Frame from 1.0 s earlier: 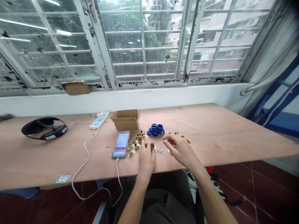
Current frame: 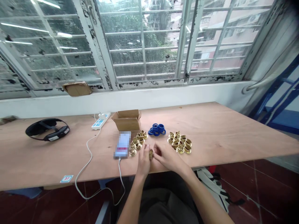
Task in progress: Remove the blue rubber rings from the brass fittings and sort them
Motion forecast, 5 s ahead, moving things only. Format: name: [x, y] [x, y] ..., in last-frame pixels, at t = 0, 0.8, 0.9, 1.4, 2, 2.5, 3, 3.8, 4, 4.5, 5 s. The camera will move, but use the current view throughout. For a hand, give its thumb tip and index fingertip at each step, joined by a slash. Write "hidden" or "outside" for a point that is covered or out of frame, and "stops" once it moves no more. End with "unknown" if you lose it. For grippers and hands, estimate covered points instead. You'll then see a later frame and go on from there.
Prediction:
brass fitting: [151, 154] [148, 153] [148, 153] [150, 152] [150, 150] [150, 150] [147, 146] [156, 148] [162, 144] [187, 134] [184, 135]
left hand: [149, 145]/[150, 152] [144, 144]/[150, 149] [145, 144]/[150, 148] [148, 145]/[150, 148] [147, 145]/[150, 148] [147, 146]/[149, 148] [148, 146]/[146, 144] [161, 152]/[155, 141] [163, 152]/[157, 140] [167, 158]/[170, 150] [167, 158]/[170, 150]
right hand: [154, 153]/[157, 155] [151, 160]/[152, 160] [150, 159]/[152, 160] [150, 146]/[152, 151] [149, 146]/[154, 153] [149, 145]/[154, 152] [154, 144]/[159, 150] [157, 150]/[155, 146] [160, 146]/[159, 143] [187, 131]/[187, 130] [185, 132]/[182, 131]

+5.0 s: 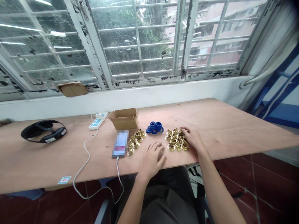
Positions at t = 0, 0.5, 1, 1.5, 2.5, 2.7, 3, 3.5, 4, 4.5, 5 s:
brass fitting: hidden hidden [140, 145] [145, 147] [150, 150] [148, 149] [146, 152] [145, 151] [143, 149] [144, 146] [151, 149]
left hand: [165, 156]/[167, 148] [149, 145]/[151, 140] [142, 147]/[143, 143] [145, 147]/[146, 143] [150, 143]/[151, 147] [146, 143]/[149, 147] [143, 143]/[148, 149] [140, 145]/[145, 150] [139, 144]/[141, 147] [142, 143]/[142, 143] [158, 150]/[150, 144]
right hand: [183, 129]/[180, 128] [184, 129]/[180, 127] [186, 127]/[184, 125] [189, 123]/[184, 121] [153, 150]/[152, 149] [149, 149]/[151, 150] [145, 146]/[149, 152] [144, 147]/[148, 151] [151, 146]/[154, 149] [158, 146]/[155, 146] [152, 151]/[153, 148]

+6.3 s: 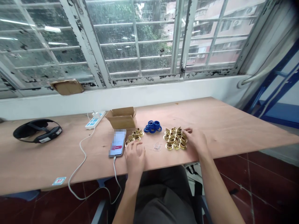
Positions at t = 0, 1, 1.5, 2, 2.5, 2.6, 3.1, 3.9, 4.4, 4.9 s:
left hand: [142, 147]/[142, 144] [148, 149]/[147, 144] [146, 142]/[150, 148] [147, 143]/[150, 147] [147, 144]/[149, 143] [147, 144]/[149, 143] [148, 144]/[150, 146] [144, 144]/[147, 143] stops
right hand: [183, 131]/[184, 132] [169, 130]/[168, 133] [150, 151]/[147, 148] [150, 146]/[152, 145] [148, 142]/[150, 149] [147, 142]/[148, 149] [147, 144]/[151, 150] [147, 146]/[148, 153] [144, 142]/[145, 149] [143, 144]/[144, 149]

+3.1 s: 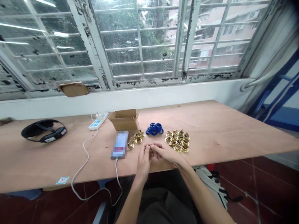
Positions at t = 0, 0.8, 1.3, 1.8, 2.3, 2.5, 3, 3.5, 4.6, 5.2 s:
brass fitting: [151, 151] [149, 152] [149, 152] [147, 152] [145, 146] [145, 146] [145, 147] [153, 148] [191, 146] [191, 148]
brass fitting: [131, 146] [131, 146] [131, 146] [131, 146] [131, 146] [131, 146] [131, 146] [131, 146] hidden [146, 149]
left hand: [150, 146]/[152, 148] [147, 146]/[149, 145] [146, 145]/[149, 143] [145, 145]/[148, 144] [142, 144]/[145, 143] [142, 144]/[144, 143] [146, 144]/[147, 145] [158, 152]/[151, 145] [141, 147]/[141, 144] [148, 150]/[150, 146]
right hand: [150, 146]/[153, 152] [149, 148]/[150, 155] [146, 144]/[147, 150] [145, 145]/[146, 151] [145, 146]/[150, 153] [151, 143]/[155, 148] [159, 144]/[158, 146] [151, 152]/[151, 147] [189, 146]/[191, 147] [185, 138]/[187, 141]

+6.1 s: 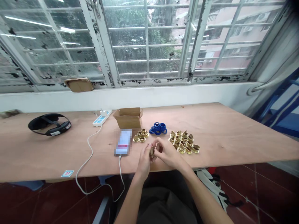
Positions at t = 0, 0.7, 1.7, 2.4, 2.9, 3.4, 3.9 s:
brass fitting: [152, 151] [151, 150] [150, 151] [147, 147] [144, 144] [152, 146] [155, 146]
left hand: [152, 143]/[154, 148] [150, 143]/[152, 144] [148, 143]/[150, 145] [144, 141]/[147, 147] [141, 142]/[143, 142] [158, 147]/[152, 142] [161, 150]/[153, 139]
right hand: [155, 151]/[154, 148] [154, 148]/[154, 149] [147, 147]/[151, 153] [149, 147]/[152, 152] [156, 146]/[158, 147] [153, 146]/[153, 145] [154, 147]/[157, 146]

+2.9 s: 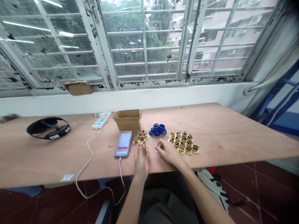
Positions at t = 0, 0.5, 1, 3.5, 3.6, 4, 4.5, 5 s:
brass fitting: [144, 146] [152, 148] [155, 147] [196, 143] stops
brass fitting: hidden hidden hidden hidden hidden [149, 147] [159, 152] [154, 153]
small cluster of brass fittings: [141, 137] [141, 137] [141, 137] hidden [143, 137] [138, 146] [138, 151] [138, 151]
left hand: [141, 143]/[143, 144] [158, 148]/[152, 144] [161, 151]/[153, 140] [151, 139]/[150, 131] [151, 139]/[151, 132] [150, 147]/[154, 144] [155, 143]/[160, 149] [151, 142]/[155, 148]
right hand: [156, 147]/[158, 148] [153, 148]/[153, 146] [154, 149]/[157, 148] [194, 138]/[197, 144] unknown

